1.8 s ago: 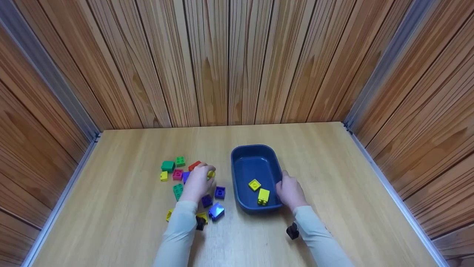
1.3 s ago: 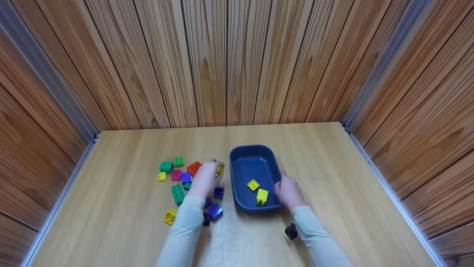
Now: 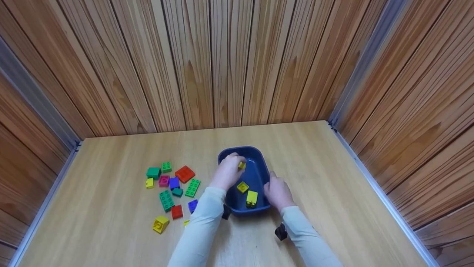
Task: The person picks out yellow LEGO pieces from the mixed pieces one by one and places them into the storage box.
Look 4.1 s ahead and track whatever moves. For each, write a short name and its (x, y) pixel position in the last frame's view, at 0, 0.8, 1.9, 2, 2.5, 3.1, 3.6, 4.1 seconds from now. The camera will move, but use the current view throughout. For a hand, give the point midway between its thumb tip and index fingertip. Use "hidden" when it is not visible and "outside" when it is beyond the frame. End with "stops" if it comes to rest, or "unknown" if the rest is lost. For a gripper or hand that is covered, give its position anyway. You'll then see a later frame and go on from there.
small yellow LEGO brick: (242, 165) (251, 166) (249, 177) stops
left hand: (250, 166) (258, 166) (255, 174) (255, 174) (259, 173) (249, 169) (240, 167) (226, 165)

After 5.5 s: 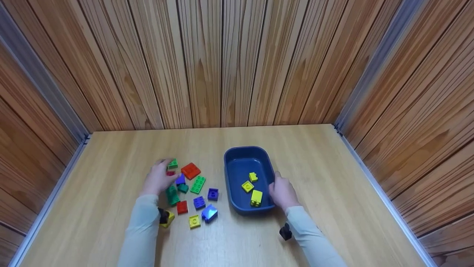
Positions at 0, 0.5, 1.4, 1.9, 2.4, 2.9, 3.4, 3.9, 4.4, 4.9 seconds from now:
small yellow LEGO brick: (157, 178) (157, 178) (158, 179) (159, 178) (159, 178) (159, 178) (158, 178) (157, 176) (161, 173) (165, 172)
left hand: (181, 166) (165, 173) (165, 176) (166, 177) (166, 179) (165, 179) (163, 178) (164, 176) (167, 173) (171, 173)

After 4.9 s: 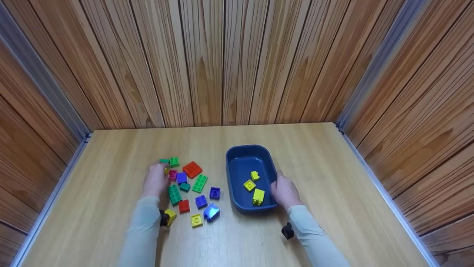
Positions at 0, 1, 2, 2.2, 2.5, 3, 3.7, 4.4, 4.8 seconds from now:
small yellow LEGO brick: (167, 171) (187, 168) (207, 163) (212, 161) (222, 159) (238, 157) (253, 156) (250, 162) (247, 170)
left hand: (173, 172) (192, 169) (213, 165) (218, 163) (227, 161) (245, 158) (259, 156) (254, 162) (253, 167)

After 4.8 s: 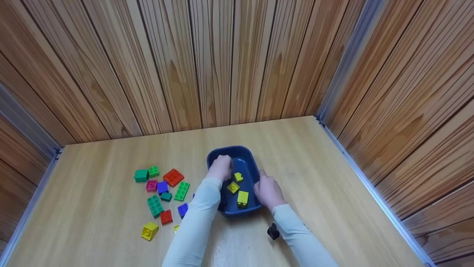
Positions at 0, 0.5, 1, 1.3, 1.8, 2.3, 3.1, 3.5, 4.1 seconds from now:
left hand: (235, 169) (236, 172) (236, 172) (236, 170) (230, 166) (213, 168) (193, 176) (185, 180) (168, 190)

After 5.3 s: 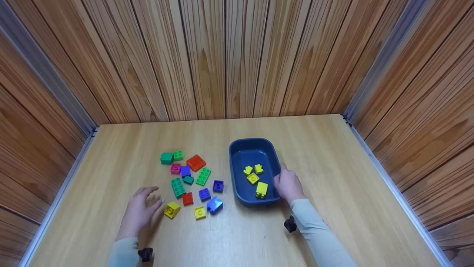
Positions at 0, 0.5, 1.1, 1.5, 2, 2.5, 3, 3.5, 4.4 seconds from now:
left hand: (165, 193) (174, 199) (186, 204) (186, 205) (184, 207) (182, 208) (180, 209) (180, 211) (185, 205)

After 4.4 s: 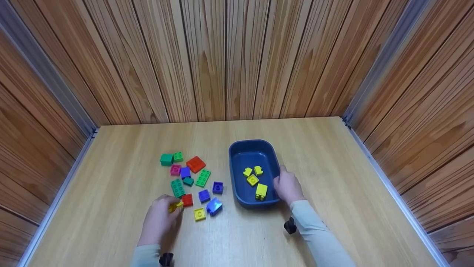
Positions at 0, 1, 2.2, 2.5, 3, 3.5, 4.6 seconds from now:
large yellow LEGO piece: (176, 206) (190, 191) (216, 177) (224, 173) (234, 165) (249, 157) (268, 165)
left hand: (184, 206) (199, 191) (227, 177) (234, 174) (244, 165) (258, 157) (276, 168)

